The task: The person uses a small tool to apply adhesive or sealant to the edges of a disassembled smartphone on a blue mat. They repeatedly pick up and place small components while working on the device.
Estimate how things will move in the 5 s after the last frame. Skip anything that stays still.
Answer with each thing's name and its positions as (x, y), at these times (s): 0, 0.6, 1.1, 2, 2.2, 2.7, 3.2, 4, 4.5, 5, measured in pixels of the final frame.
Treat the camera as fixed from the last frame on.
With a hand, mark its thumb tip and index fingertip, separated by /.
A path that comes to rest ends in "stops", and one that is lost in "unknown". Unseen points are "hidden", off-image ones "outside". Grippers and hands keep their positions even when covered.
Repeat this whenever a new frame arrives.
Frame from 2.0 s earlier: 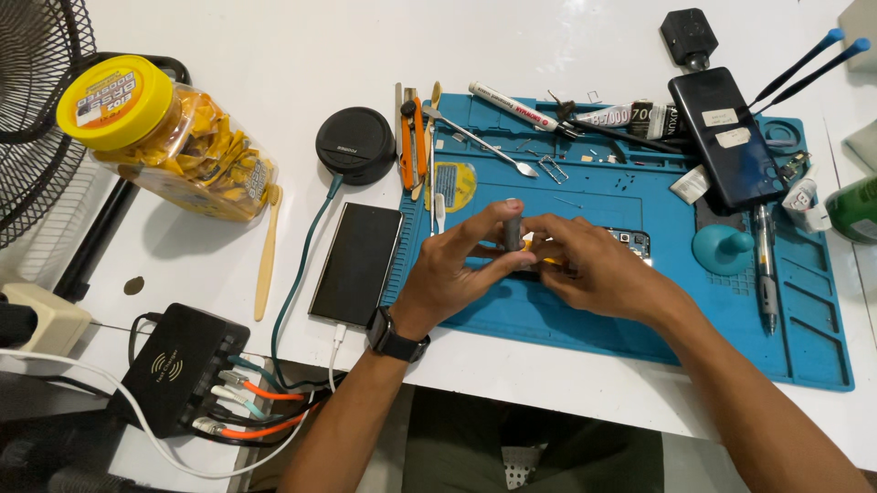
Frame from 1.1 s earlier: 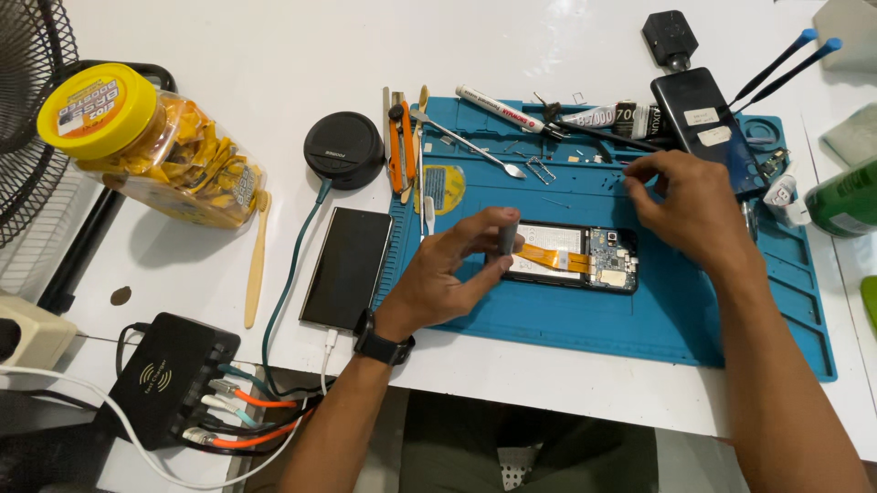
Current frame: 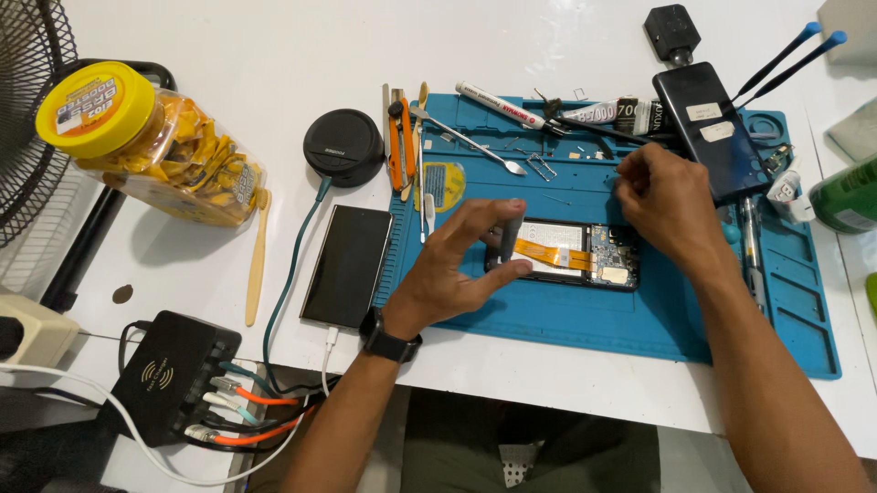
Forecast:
gray precision screwdriver: (510, 236) (507, 235) (509, 235) (508, 232) (511, 231) (497, 149) (497, 152) (494, 150) (503, 155) (511, 163)
left hand: (515, 266)/(514, 208) (513, 262)/(512, 205) (524, 278)/(516, 215) (514, 255)/(514, 196) (517, 257)/(520, 193) (525, 176)/(475, 107) (525, 182)/(474, 115) (520, 181)/(471, 112) (526, 186)/(485, 116) (527, 188)/(513, 125)
right hand: (622, 185)/(623, 176) (636, 179)/(627, 167) (633, 175)/(625, 163) (560, 204)/(557, 185) (538, 216)/(538, 197) (534, 213)/(540, 188) (533, 214)/(539, 187) (534, 213)/(539, 189) (527, 217)/(536, 192) (532, 221)/(523, 203)

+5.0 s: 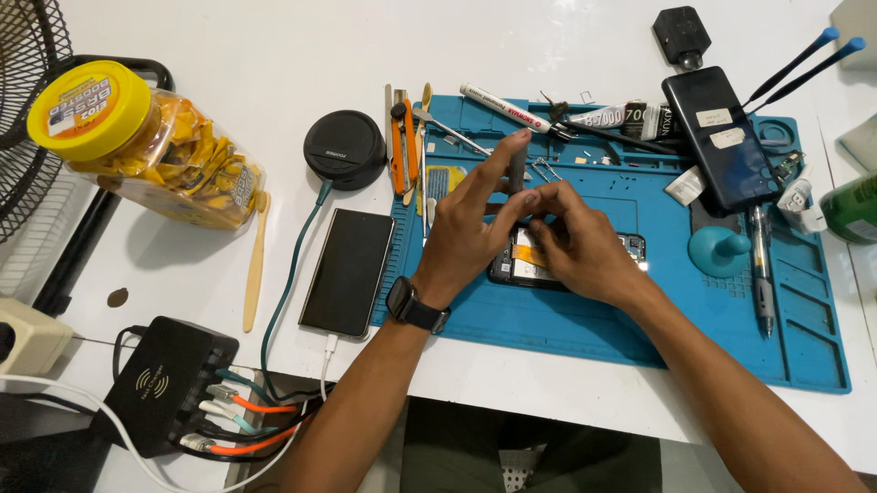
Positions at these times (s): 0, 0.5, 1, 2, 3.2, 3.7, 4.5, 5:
left hand: (532, 194)/(520, 130) (532, 196)/(517, 129) (529, 203)/(524, 134) (523, 209)/(527, 149) (535, 206)/(536, 145) (531, 197)/(524, 134) (528, 206)/(535, 141) (533, 209)/(535, 139)
right hand: (536, 226)/(527, 208) (537, 228)/(530, 211) (539, 227)/(530, 208) (613, 190)/(613, 180) (594, 189)/(604, 174) (587, 202)/(593, 186) (587, 203)/(587, 191) (567, 211)/(566, 194)

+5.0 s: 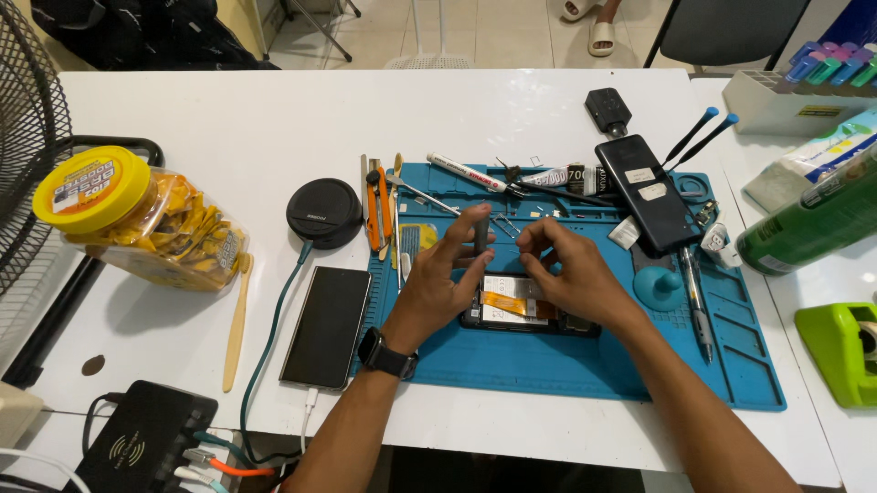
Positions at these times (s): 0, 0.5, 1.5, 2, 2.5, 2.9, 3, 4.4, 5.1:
gray precision screwdriver: (481, 237) (482, 237) (470, 222) (471, 220) (469, 220) (461, 220) (461, 221) (464, 229) (465, 234)
left hand: (493, 259)/(488, 201) (495, 266)/(488, 205) (493, 249)/(448, 186) (492, 250)/(452, 185) (488, 252)/(451, 186) (475, 244)/(452, 188) (475, 245)/(455, 189) (485, 255)/(462, 198) (479, 256)/(462, 200)
right hand: (524, 259)/(522, 244) (512, 273)/(509, 258) (506, 281)/(501, 241) (504, 279)/(500, 240) (496, 275)/(497, 239) (485, 269)/(479, 238) (487, 269)/(477, 237) (542, 234)/(542, 228) (543, 226)/(546, 224)

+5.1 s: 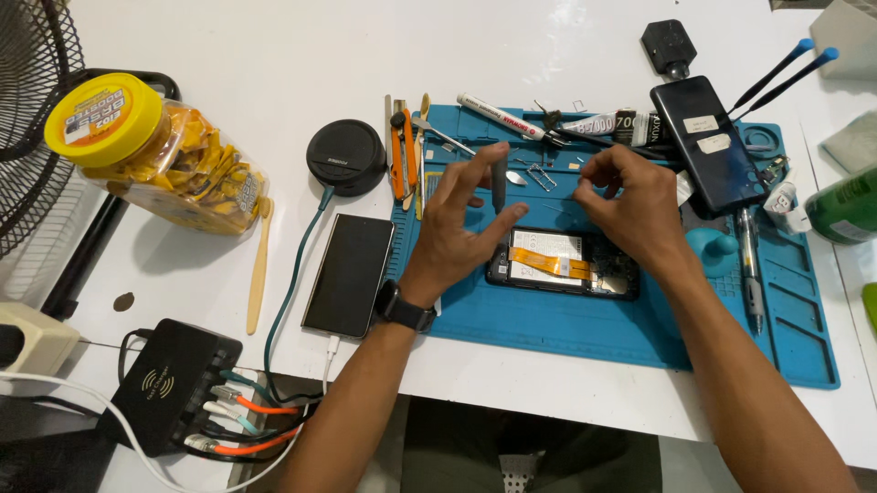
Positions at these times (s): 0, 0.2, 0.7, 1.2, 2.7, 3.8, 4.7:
left hand: (512, 208)/(499, 143) (510, 208)/(505, 144) (511, 204)/(507, 147) (522, 207)/(498, 141) (515, 207)/(510, 146) (523, 197)/(476, 128) (528, 204)/(479, 134)
right hand: (583, 178)/(587, 176) (587, 182)/(586, 174) (586, 186)/(583, 175) (589, 192)/(581, 178) (584, 203)/(578, 190) (547, 232)/(548, 203) (540, 239)/(545, 208)

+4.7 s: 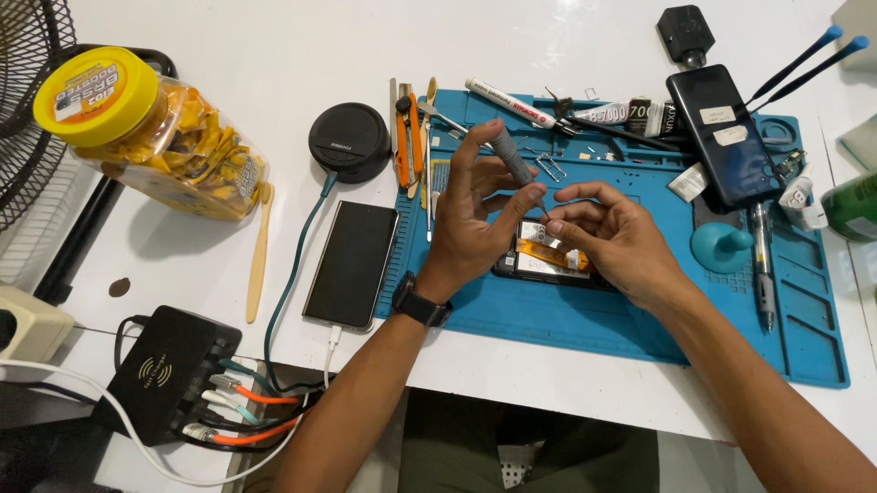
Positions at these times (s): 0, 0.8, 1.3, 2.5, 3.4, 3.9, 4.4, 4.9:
gray precision screwdriver: (513, 159) (503, 162) (510, 175) (528, 188) (529, 183) (523, 184) (530, 185) (531, 186)
left hand: (539, 194)/(491, 119) (528, 195)/(485, 123) (526, 201)/(512, 132) (547, 220)/(540, 160) (539, 195)/(537, 156) (529, 191)/(527, 153) (548, 201)/(541, 161) (546, 198)/(542, 160)
right hand: (548, 230)/(554, 198) (531, 230)/(539, 200) (537, 238)/(524, 210) (531, 219)/(521, 181) (514, 221)/(514, 176) (523, 215)/(513, 193) (513, 217)/(521, 199) (512, 211)/(509, 201)

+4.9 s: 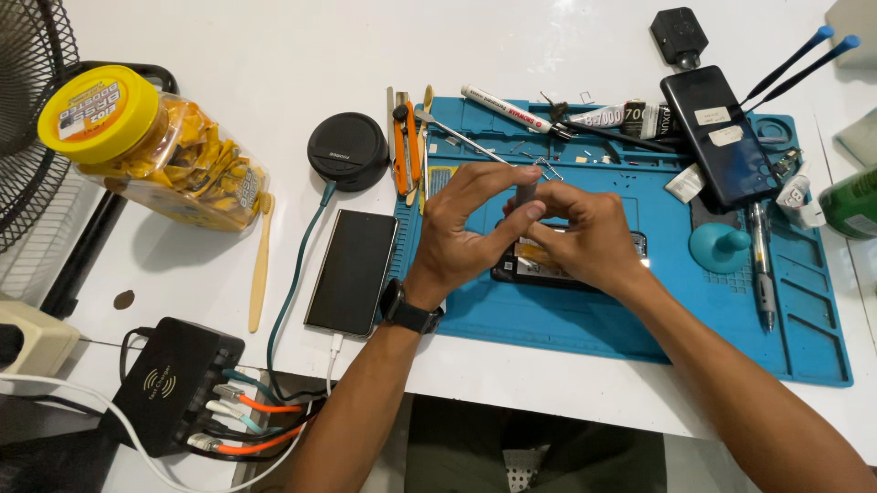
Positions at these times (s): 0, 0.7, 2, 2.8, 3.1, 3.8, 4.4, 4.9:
gray precision screwdriver: (525, 193) (524, 189) (514, 179) (501, 170) (499, 170) (507, 166) (690, 208) (707, 203)
dark phone back cover with white stickers: (719, 134) (719, 134) (719, 134) (664, 123) (611, 136) (583, 180) stops
left hand: (540, 205)/(534, 168) (534, 202)/(535, 168) (528, 206)/(519, 157) (517, 194)/(499, 145) (515, 194)/(500, 145) (521, 195)/(499, 138) (692, 226)/(662, 231) (698, 210)/(671, 206)
right hand: (507, 217)/(505, 207) (512, 212)/(508, 197) (689, 199)/(701, 178) (699, 191)/(715, 119) (668, 187)/(643, 124) (728, 210)/(719, 192) (731, 214)/(723, 200) (732, 207)/(726, 195)

